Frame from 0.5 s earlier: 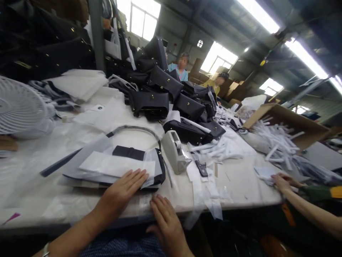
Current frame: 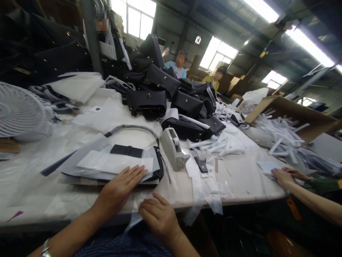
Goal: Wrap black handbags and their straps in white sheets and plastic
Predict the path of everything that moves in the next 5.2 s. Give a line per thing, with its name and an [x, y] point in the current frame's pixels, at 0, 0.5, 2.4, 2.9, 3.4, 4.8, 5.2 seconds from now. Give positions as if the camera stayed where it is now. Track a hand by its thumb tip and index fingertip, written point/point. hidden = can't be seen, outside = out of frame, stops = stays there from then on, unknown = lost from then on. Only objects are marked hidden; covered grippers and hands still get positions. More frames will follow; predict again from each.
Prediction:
strip of clear tape: [135, 216] [131, 221] hidden hidden [143, 196] [148, 160] [147, 159]
right hand: [145, 215]/[140, 213] [144, 216]/[136, 208] unknown

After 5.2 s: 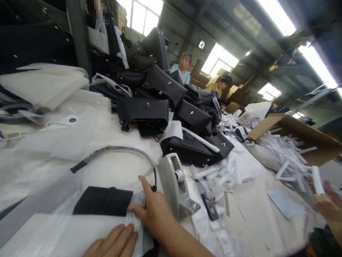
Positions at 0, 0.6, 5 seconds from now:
right hand: [130, 211]/[140, 178] [139, 188]/[140, 178] [131, 195]/[136, 196]

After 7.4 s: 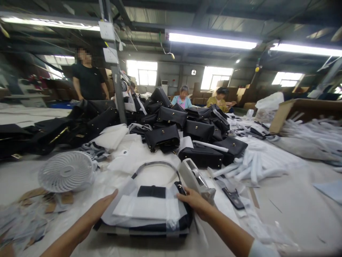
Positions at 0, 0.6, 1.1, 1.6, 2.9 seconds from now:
black handbag wrapped in white sheet: [145, 208] [159, 201] [158, 205] [160, 205] [155, 205]
left hand: [118, 191]/[119, 196] [121, 195]/[123, 184] [125, 207]/[119, 179] [126, 205]/[124, 184] [128, 182]/[136, 176]
right hand: [176, 193]/[175, 191] [187, 186]/[189, 172] [189, 192]/[189, 173] unknown

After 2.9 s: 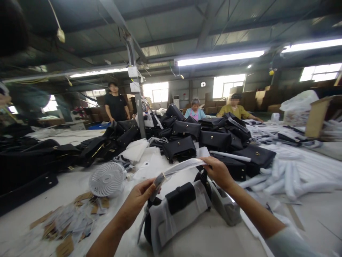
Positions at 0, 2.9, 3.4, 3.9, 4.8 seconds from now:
coiled strap in white wrapping: [122, 162] hidden [134, 141] [148, 143] hidden

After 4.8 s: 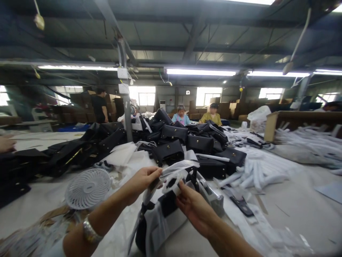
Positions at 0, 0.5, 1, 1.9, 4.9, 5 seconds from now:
black handbag wrapped in white sheet: [167, 216] [163, 217] [178, 202] [165, 211] [167, 203] [167, 203]
left hand: [165, 168]/[167, 177] [168, 171]/[167, 172] [102, 184]/[103, 184] [168, 174]/[170, 175] [169, 169]/[165, 169] [170, 165]/[169, 168]
right hand: [180, 180]/[176, 183] [168, 176]/[169, 172] [169, 176]/[171, 176] [172, 174]/[171, 173] unknown

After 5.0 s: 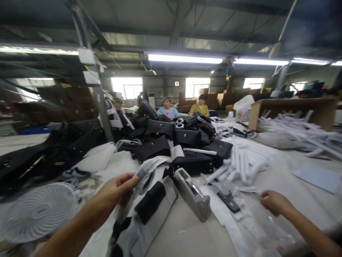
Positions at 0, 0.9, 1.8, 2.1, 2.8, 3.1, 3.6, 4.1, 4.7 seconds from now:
black handbag wrapped in white sheet: [147, 214] [138, 236] [134, 237] [133, 241] [135, 245] [140, 237] [140, 245] outside outside
small brown cardboard strip: hidden hidden [128, 175] [125, 181] [153, 201] [146, 197] [134, 191] hidden hidden
left hand: [140, 177]/[142, 177] [140, 186]/[148, 179] [143, 191]/[145, 185] [140, 190]/[138, 171] [139, 193]/[141, 185] [145, 198]/[144, 188] [141, 199]/[145, 199] [142, 203]/[144, 197] [132, 223]/[143, 202]

